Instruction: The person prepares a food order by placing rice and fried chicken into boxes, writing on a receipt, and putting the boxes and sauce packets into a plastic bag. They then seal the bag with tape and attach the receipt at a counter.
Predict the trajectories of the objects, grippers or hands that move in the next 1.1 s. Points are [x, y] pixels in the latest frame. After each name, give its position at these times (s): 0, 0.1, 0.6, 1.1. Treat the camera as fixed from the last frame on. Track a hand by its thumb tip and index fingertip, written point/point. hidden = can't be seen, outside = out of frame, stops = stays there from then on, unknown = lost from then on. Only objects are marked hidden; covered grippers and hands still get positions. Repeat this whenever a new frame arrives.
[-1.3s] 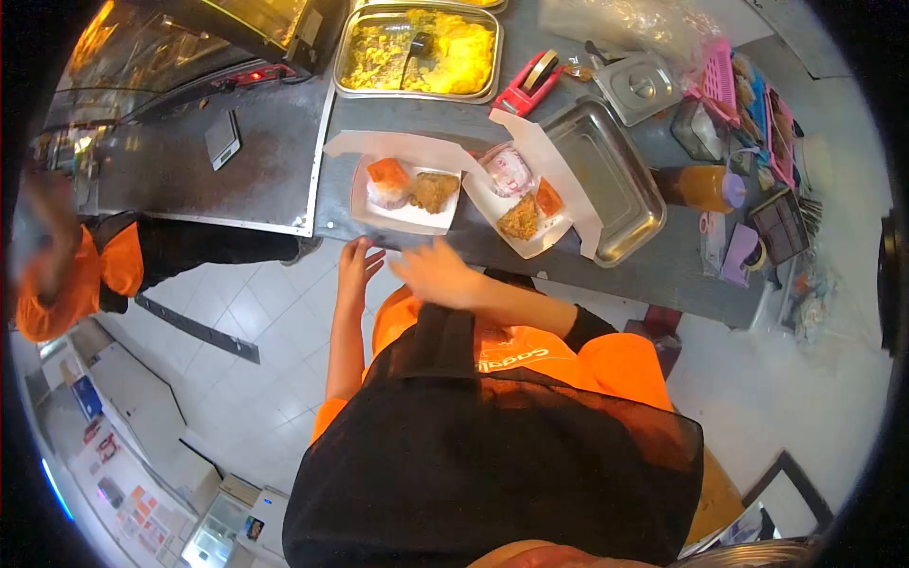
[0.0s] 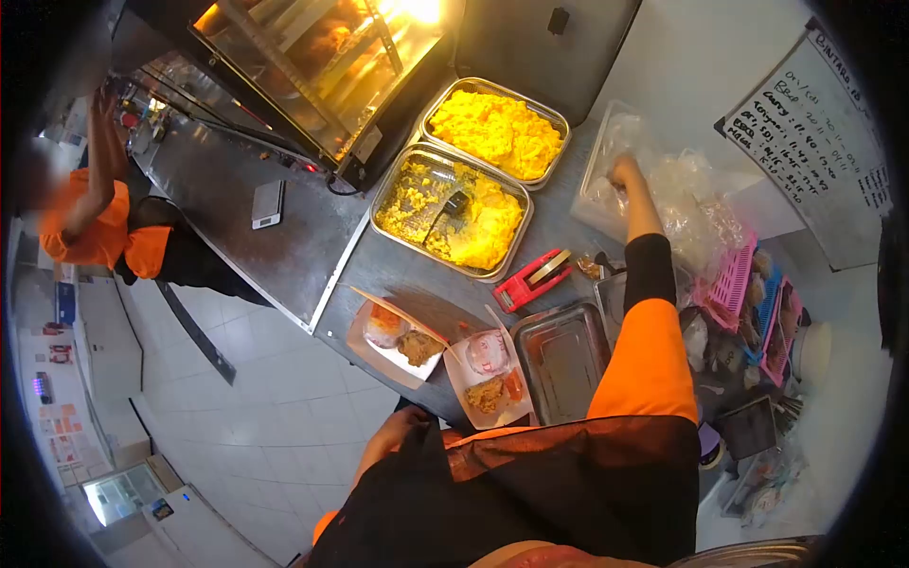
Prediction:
left hand: [426, 426]/[423, 416] [422, 422]/[417, 413] [421, 412]/[414, 406] [395, 402]/[385, 400]
right hand: [608, 178]/[615, 167] [619, 167]/[627, 161] [614, 164]/[608, 160] [624, 143]/[621, 146]

